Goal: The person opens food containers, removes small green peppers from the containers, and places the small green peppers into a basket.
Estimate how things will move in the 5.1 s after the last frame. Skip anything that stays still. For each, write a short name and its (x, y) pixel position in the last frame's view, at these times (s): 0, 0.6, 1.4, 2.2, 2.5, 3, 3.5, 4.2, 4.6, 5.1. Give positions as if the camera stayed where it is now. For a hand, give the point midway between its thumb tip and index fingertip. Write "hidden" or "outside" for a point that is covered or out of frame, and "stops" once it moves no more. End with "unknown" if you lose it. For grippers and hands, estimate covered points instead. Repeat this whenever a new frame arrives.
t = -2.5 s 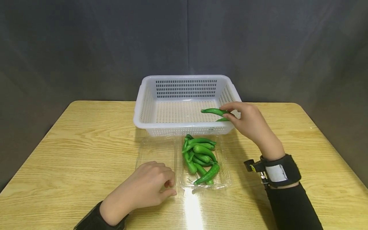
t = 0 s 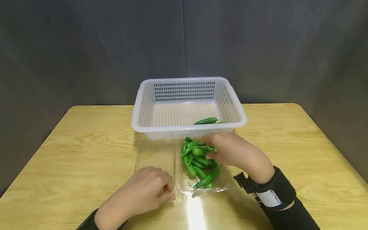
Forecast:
plump green pepper: (201, 152) (200, 153) (200, 155) (196, 147) (195, 145) (193, 139) (193, 131) (200, 121) (205, 119) (210, 118)
right hand: (204, 150) (204, 153) (203, 153) (201, 148) (199, 145) (198, 139) (197, 131) (204, 119) (207, 117) (213, 116)

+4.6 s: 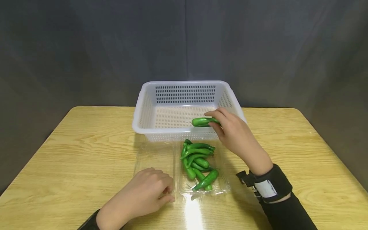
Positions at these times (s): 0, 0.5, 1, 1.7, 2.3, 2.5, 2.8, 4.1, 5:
plump green pepper: (205, 121) (210, 121) (213, 121) (215, 123) (217, 123) (216, 123) (217, 124) (223, 125) (223, 125)
right hand: (208, 120) (213, 119) (215, 119) (218, 122) (223, 120) stops

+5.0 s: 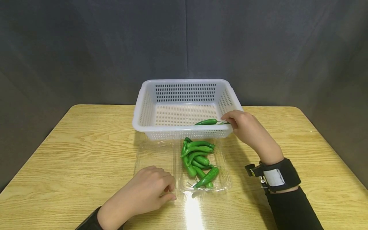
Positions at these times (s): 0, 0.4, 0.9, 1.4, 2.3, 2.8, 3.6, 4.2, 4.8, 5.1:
right hand: (225, 120) (225, 121) (223, 119) (219, 117) (212, 124) (207, 130) (199, 145) (200, 144) (205, 148) (205, 148)

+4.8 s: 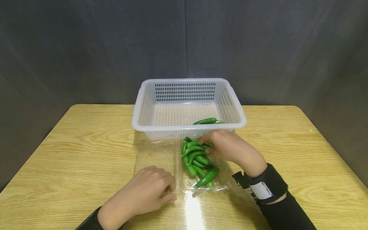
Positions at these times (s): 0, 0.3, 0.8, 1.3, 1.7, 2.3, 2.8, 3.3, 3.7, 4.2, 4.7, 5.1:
long curved green pepper: (196, 148) (196, 148) (196, 148) (196, 147) (195, 148) (196, 152) (196, 156) (196, 158) (197, 157) (196, 151) (194, 147) (191, 142)

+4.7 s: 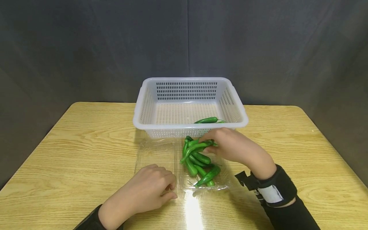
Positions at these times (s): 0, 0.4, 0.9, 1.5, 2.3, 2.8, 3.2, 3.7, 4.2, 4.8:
long curved green pepper: (195, 146) (192, 141) (190, 133) (192, 127) (202, 119) (209, 114) (214, 115) stops
right hand: (202, 148) (200, 143) (198, 133) (200, 128) (210, 120) (218, 116) (221, 115) (224, 115) stops

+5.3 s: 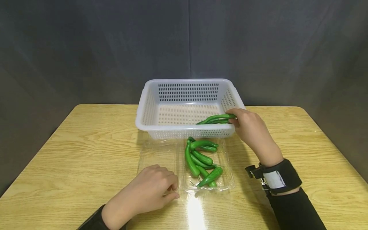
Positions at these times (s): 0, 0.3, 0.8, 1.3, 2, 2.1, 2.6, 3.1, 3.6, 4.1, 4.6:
long curved green pepper: (218, 117) (217, 118) (204, 121) stops
right hand: (227, 117) (227, 117) (228, 117) (221, 116) (213, 140) (213, 144) (214, 160) (212, 169) (211, 172) (213, 171) (216, 169)

